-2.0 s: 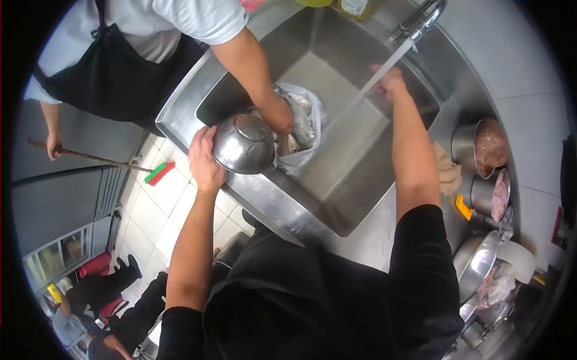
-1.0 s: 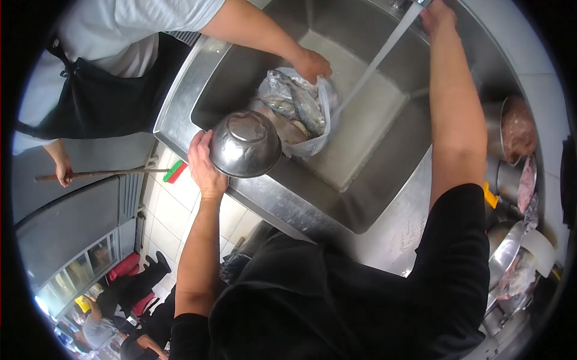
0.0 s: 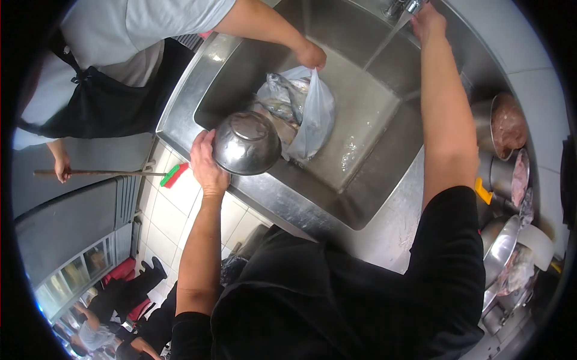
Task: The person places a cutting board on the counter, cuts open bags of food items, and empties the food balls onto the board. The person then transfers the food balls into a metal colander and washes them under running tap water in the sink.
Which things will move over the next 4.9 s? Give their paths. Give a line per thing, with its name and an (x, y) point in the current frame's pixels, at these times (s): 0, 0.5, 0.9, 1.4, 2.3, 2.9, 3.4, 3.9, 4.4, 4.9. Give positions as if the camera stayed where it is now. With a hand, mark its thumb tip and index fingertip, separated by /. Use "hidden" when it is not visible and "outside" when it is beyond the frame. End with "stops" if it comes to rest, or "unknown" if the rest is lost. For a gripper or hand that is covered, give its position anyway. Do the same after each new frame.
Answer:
small steel bowl: (246, 142) (241, 139) (186, 206) (228, 292) (219, 296) (225, 301) (239, 301) (239, 322) (231, 324) (221, 335)
white plastic bag of fish: (296, 112) (296, 112) (296, 112) (296, 112) (289, 116) (288, 104) (283, 124) hidden hidden hidden
left hand: (226, 149)/(212, 130) (216, 149)/(206, 132) (185, 230)/(185, 219) (237, 299)/(243, 297) (228, 307)/(235, 304) (234, 308)/(240, 305) (249, 304)/(252, 300) (253, 325)/(246, 329) (244, 327)/(235, 330) (235, 337)/(229, 341)
right hand: (415, 0)/(413, 3) (300, 176)/(310, 164) (303, 171)/(314, 153) (301, 166)/(311, 153) (304, 142)/(306, 117) (298, 135)/(300, 119) (241, 127)/(252, 114) (239, 182)/(214, 147) (236, 191)/(212, 153) (242, 160)/(217, 126)

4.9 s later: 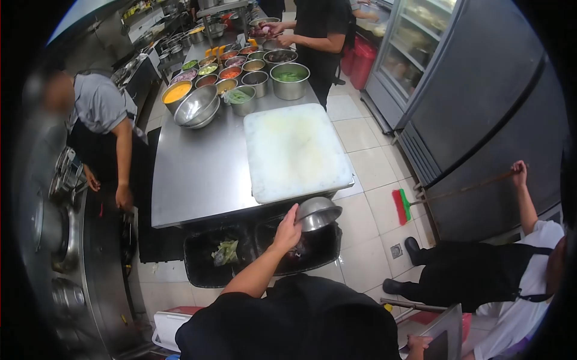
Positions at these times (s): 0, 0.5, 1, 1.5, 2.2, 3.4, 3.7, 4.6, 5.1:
small steel bowl: (317, 213) (279, 192) (271, 115) stops
left hand: (299, 222)/(296, 204) (263, 209)/(260, 199) (259, 140)/(258, 139) (312, 162)/(320, 160) (446, 348)/(441, 348) outside outside outside outside
right hand: (410, 336)/(434, 338) (406, 341)/(418, 332) (408, 335)/(426, 340) (416, 336)/(432, 339) (421, 338)/(431, 349) outside outside outside outside

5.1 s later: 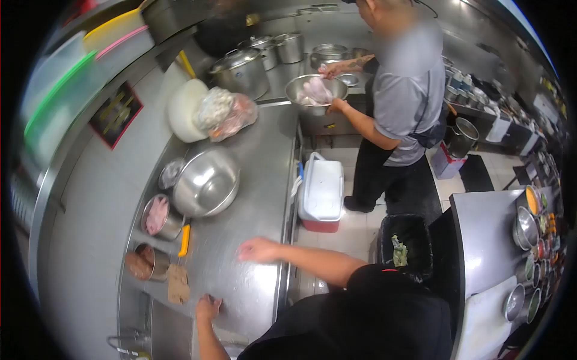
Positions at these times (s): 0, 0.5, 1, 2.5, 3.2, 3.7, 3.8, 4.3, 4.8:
left hand: (219, 300)/(205, 294) (221, 290)/(201, 290) (223, 290)/(199, 284) (229, 285)/(202, 277) (221, 290)/(195, 281) (221, 289)/(209, 288) (220, 291)/(201, 286) (222, 291)/(201, 285) (225, 241)/(215, 245)
right hand: (241, 259)/(241, 250) (344, 119)/(340, 117) (375, 267)/(372, 264) (380, 129)/(386, 116) (345, 235)/(341, 219) (367, 167)/(378, 160) (379, 134)/(396, 133) (306, 137)/(297, 111) (299, 228)/(287, 210)

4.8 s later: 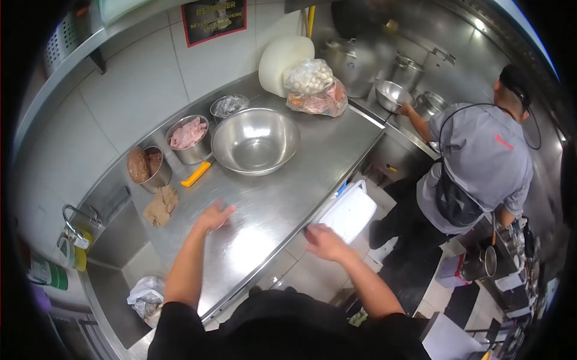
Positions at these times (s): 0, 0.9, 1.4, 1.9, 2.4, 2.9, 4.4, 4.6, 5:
large steel bowl: (256, 141) (229, 178) (242, 170) (310, 148) (351, 129) (356, 126) stops
left hand: (233, 207)/(221, 201) (209, 209)/(219, 211) (220, 200)/(232, 208) (290, 170)/(295, 185) (280, 199)/(258, 185) (286, 199)/(260, 176) (261, 184)/(248, 173) stops
right hand: (307, 248)/(309, 224) (277, 255)/(283, 237) (262, 238)/(286, 223) (325, 172)/(315, 183) (364, 151)/(356, 155) (367, 145)/(358, 148) (291, 75)/(293, 74) (277, 47)/(289, 34) (264, 55)/(275, 37)

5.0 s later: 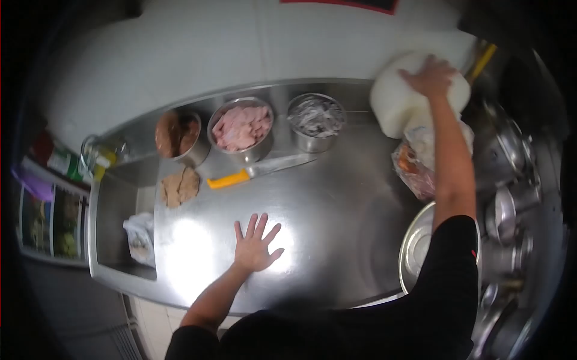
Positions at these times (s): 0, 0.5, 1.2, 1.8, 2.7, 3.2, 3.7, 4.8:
thick round white cutting board: (418, 94) (396, 107) (374, 168) (309, 273) outside (291, 340) (274, 296) (243, 255)
left hand: (282, 250)/(278, 226) (282, 252)/(277, 227) (274, 258)/(271, 232) (234, 328)/(261, 273) outside outside (227, 349)/(246, 350) (190, 297)/(193, 285)
right hand: (404, 72)/(434, 55) (361, 100)/(379, 70) (300, 232)/(338, 194) (261, 359)/(295, 319) outside outside outside/(296, 346) (256, 307)/(275, 299)

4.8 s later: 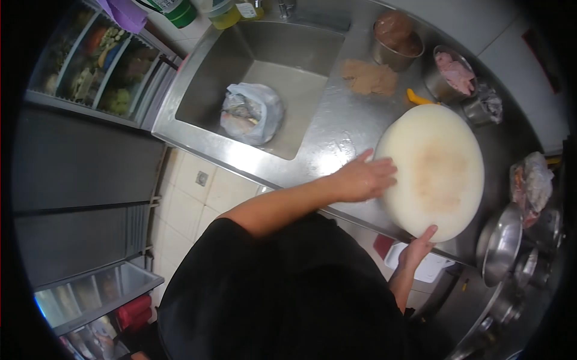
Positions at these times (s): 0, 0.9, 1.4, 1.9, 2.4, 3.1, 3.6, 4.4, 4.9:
white plastic bag of fish: (252, 113) (253, 109) (246, 111) (247, 112) (248, 109) (259, 115) (269, 120) (269, 120) hidden
yellow-handled knife: (422, 101) (422, 101) (422, 101) (422, 101) (422, 101) (442, 104) (461, 108) (422, 137) (426, 125)
left hand: (378, 194)/(392, 182) (247, 97)/(249, 96) (221, 95)/(221, 97) (228, 95)/(228, 97) (244, 88)/(246, 83) (425, 112)/(427, 105) (452, 109)/(447, 100) (407, 156)/(416, 142) (409, 153)/(418, 133)
right hand: (437, 225)/(433, 226) (431, 230)/(427, 231) (435, 228)/(427, 233) (437, 227)/(427, 233) (434, 221)/(428, 233) (454, 217)/(468, 228) (454, 221)/(468, 230) (335, 266)/(329, 266) (333, 251)/(325, 258)

